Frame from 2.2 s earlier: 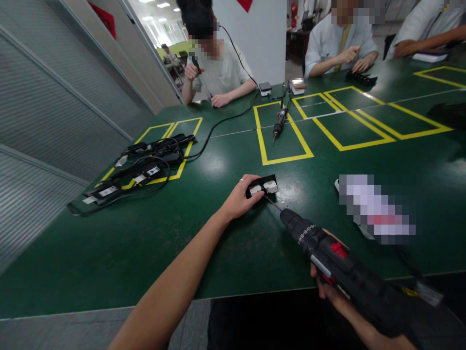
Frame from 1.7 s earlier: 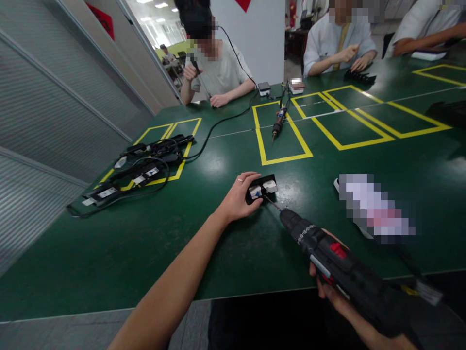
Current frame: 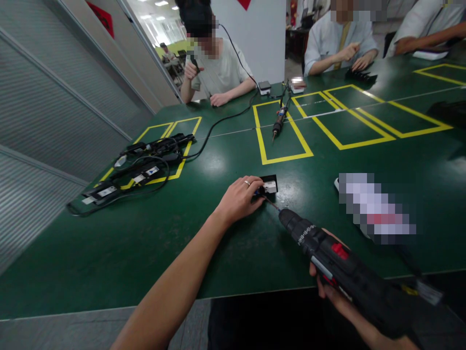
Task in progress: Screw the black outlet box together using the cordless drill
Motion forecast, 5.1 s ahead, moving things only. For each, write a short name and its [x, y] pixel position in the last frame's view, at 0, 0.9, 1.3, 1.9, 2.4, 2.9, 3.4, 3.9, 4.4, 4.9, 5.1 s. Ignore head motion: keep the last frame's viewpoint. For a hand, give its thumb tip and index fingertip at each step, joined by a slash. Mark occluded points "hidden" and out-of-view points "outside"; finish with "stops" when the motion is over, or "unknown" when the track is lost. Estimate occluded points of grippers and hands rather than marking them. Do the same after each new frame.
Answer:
black and red cordless drill: [349, 272] [348, 261] [287, 244] [271, 212] [275, 201] [268, 216] [274, 221] stops
black outlet box: [267, 184] [261, 186] [258, 187] [253, 180] [253, 179] [254, 180] [256, 181] [258, 180] [255, 181] stops
white breaker module: [269, 187] [265, 188] [263, 189] [261, 182] stops
small black bracket: hidden [249, 183] [247, 182] [245, 180] [243, 177] [243, 179] [245, 179] [247, 178] [190, 220] [186, 224] [186, 221]
left hand: [262, 197]/[265, 186] [258, 190]/[255, 178] [254, 186]/[251, 175] [253, 185]/[250, 173] [251, 184]/[250, 171] [250, 184]/[251, 171] [251, 184]/[252, 172] [251, 185]/[252, 171] [198, 226]/[197, 210] [187, 228]/[194, 215] [187, 226]/[194, 215]
right hand: [321, 279]/[323, 236] [330, 274]/[330, 234] [297, 258]/[298, 210] [284, 231]/[280, 192] [282, 208]/[282, 175] [262, 194]/[268, 173] [276, 212]/[281, 191] [264, 186]/[260, 176] stops

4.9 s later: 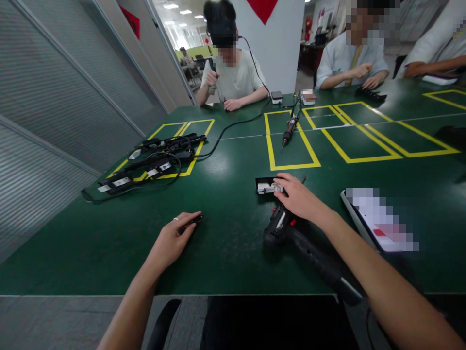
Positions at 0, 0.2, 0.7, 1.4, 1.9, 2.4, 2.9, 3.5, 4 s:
black outlet box: [267, 185] [267, 184] [269, 184] [274, 180] [265, 186] [224, 207] [203, 236] [211, 226] [211, 226]
white breaker module: [269, 188] [269, 188] [268, 188] [273, 185] [272, 184] [281, 166] [269, 178] [253, 190] [194, 239]
left hand: [196, 224]/[202, 212] [196, 222]/[202, 213] [194, 220]/[196, 217] [269, 189]/[273, 182] [271, 198]/[269, 185] [229, 216]/[220, 199] [207, 238]/[190, 226] [251, 197]/[246, 196] [204, 233]/[195, 238]
right hand: [275, 192]/[271, 181] [275, 192]/[271, 181] [276, 192]/[271, 181] [276, 188]/[275, 179] [278, 182]/[276, 179] [289, 171]/[288, 164] [276, 182]/[273, 175] [264, 197]/[259, 182] [261, 201]/[259, 192]

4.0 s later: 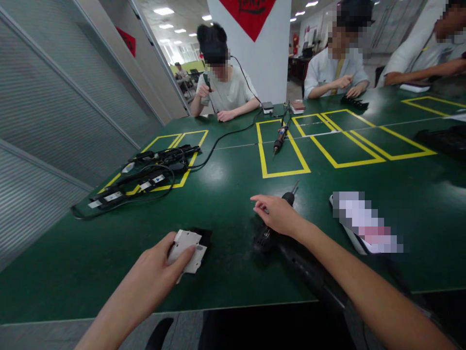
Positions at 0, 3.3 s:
right hand: [253, 209]/[251, 201] [201, 248]/[200, 241]

